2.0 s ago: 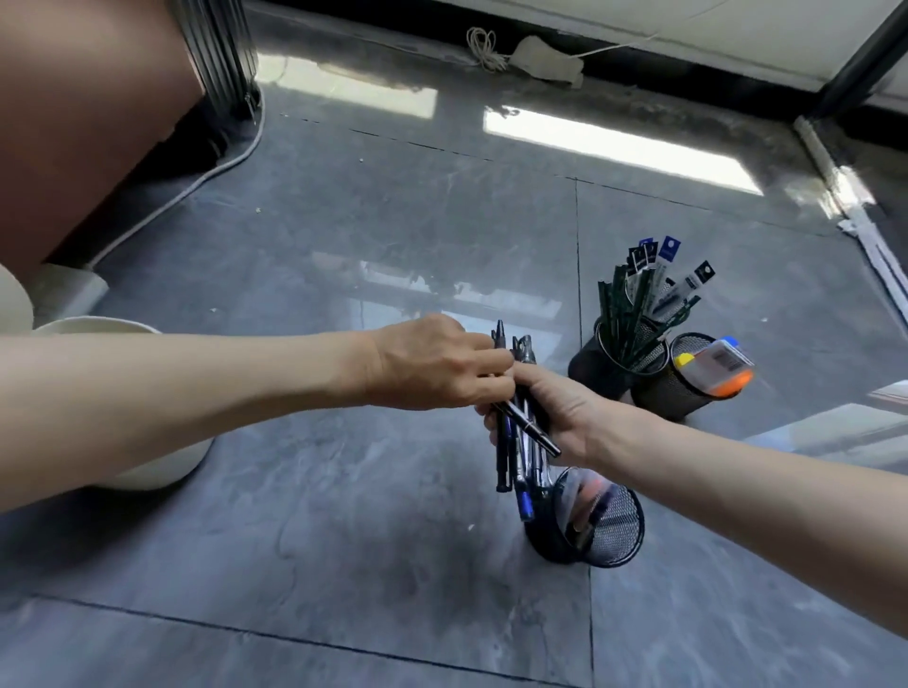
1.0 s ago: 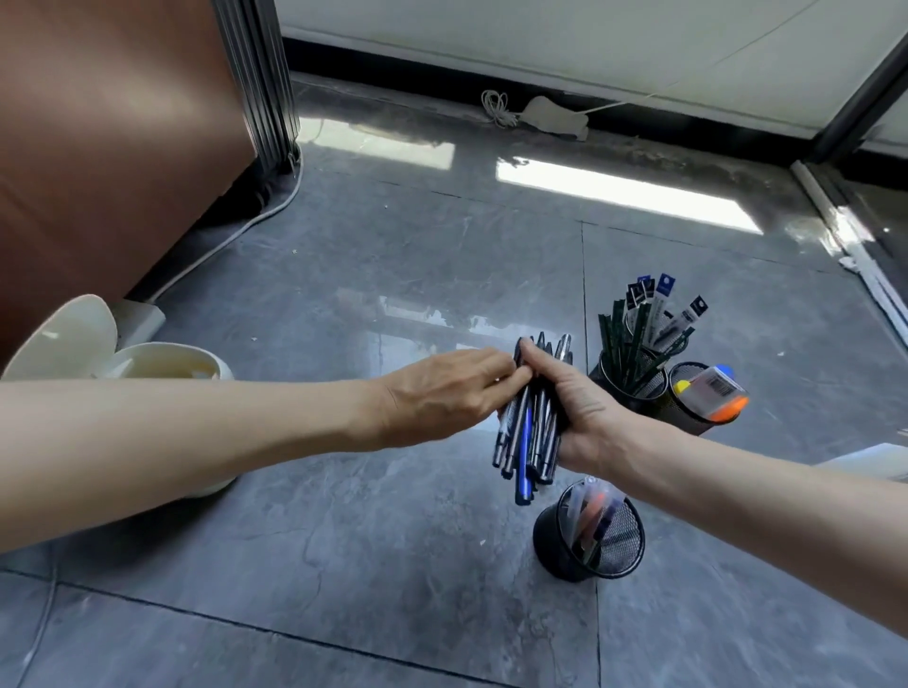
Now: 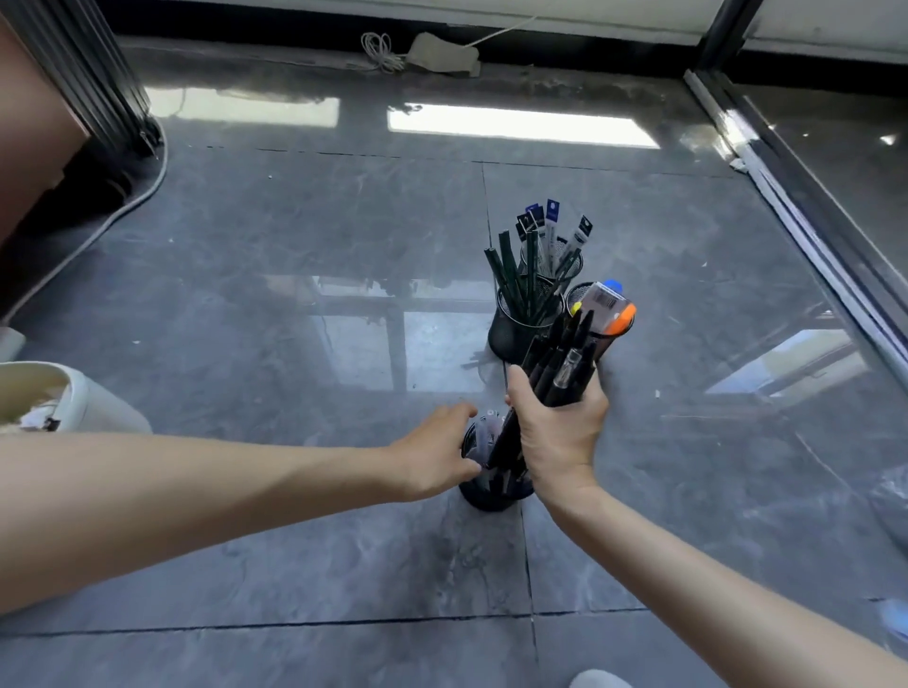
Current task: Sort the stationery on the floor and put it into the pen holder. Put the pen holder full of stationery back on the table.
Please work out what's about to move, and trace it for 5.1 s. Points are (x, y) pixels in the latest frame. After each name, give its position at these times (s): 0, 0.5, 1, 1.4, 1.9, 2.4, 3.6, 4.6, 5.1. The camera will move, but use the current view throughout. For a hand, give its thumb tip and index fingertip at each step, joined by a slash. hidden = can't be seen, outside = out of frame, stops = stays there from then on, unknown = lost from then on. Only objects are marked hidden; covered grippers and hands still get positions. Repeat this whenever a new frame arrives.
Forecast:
bunch of black pens: (546, 390) (509, 418) (491, 443) (507, 452) (511, 443) (485, 437) (392, 350) hidden hidden
black mesh holder for pens: (495, 465) (493, 470) (487, 475) (500, 476) (504, 474) (477, 467) (392, 383) hidden hidden
mesh holder with green pencils: (522, 323) (522, 323) (522, 323) (522, 323) (522, 323) (522, 323) (502, 345) hidden hidden
left hand: (482, 461)/(477, 405) (474, 453)/(472, 416) (464, 457)/(474, 427) (485, 470)/(499, 400) (522, 485)/(497, 380) (437, 445)/(468, 451) (363, 394)/(379, 384) unknown
right hand: (515, 367)/(535, 362) (480, 401)/(502, 383) (463, 437)/(484, 421) (531, 413)/(534, 377) (539, 388)/(497, 391) (557, 369)/(530, 381) (496, 370)/(524, 370) unknown

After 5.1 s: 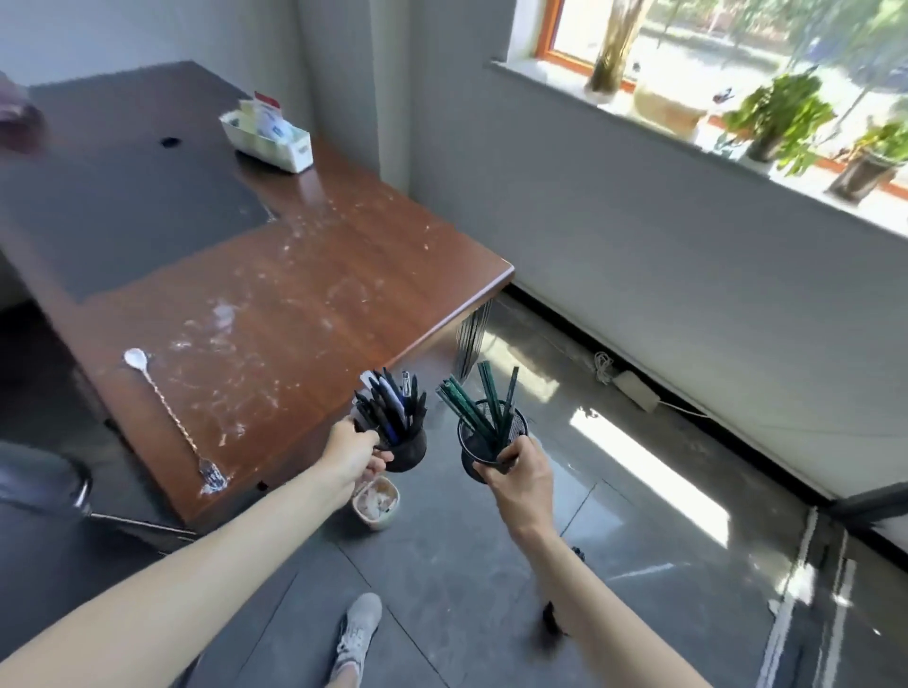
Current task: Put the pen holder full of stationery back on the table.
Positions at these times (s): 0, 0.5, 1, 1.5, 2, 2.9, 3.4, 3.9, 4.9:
bunch of black pens: (390, 406) (226, 345) (212, 335) (217, 337) stops
black mesh holder for pens: (397, 437) (247, 379) (236, 365) stops
mesh holder with green pencils: (491, 441) (337, 339) (295, 318) (298, 329) stops
mesh holder with pen refill packs: (567, 572) (567, 572) (567, 572) (567, 572) (567, 572) (567, 572) (567, 572) (568, 572) (475, 547)
mesh holder with colorful markers and glue: (555, 620) (555, 620) (555, 620) (555, 620) (555, 620) (555, 620) (555, 620) (562, 617) (459, 588)
left hand: (368, 443)/(377, 425) (210, 385)/(211, 370) (203, 371)/(203, 364) (222, 370)/(226, 366) (287, 380)/(290, 386) (552, 579)/(562, 583) (540, 589)/(543, 592) (554, 567)/(549, 561) (458, 542)/(466, 538)
right hand: (477, 466)/(502, 467) (330, 362)/(343, 349) (285, 337)/(297, 328) (290, 350)/(299, 335) (338, 356)/(353, 321) (599, 636)/(608, 631) (579, 648)/(580, 642) (574, 604)/(571, 609) (479, 583)/(473, 541)

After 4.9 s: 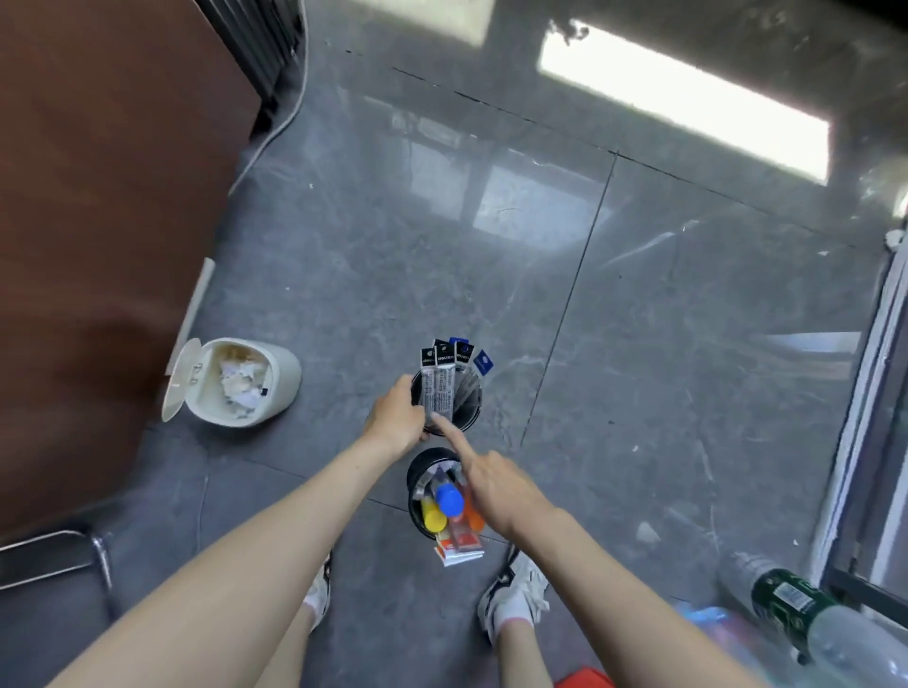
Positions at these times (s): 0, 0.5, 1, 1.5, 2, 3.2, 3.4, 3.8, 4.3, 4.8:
mesh holder with pen refill packs: (447, 397) (393, 414) (341, 419) (336, 404) (330, 385) hidden hidden hidden hidden hidden
mesh holder with colorful markers and glue: (443, 494) (382, 491) (337, 495) (327, 473) (323, 459) hidden hidden hidden hidden hidden
small white trash bin's lid: (180, 379) (180, 379) (178, 377) (225, 378) stops
left hand: (409, 408)/(425, 390) (348, 414)/(338, 386) (196, 431)/(185, 390) (242, 423)/(246, 376) (277, 396)/(271, 354) unknown
right hand: (477, 474)/(436, 406) (413, 465)/(408, 442) (374, 471)/(371, 450) (365, 451)/(364, 436) (364, 436)/(359, 421) unknown

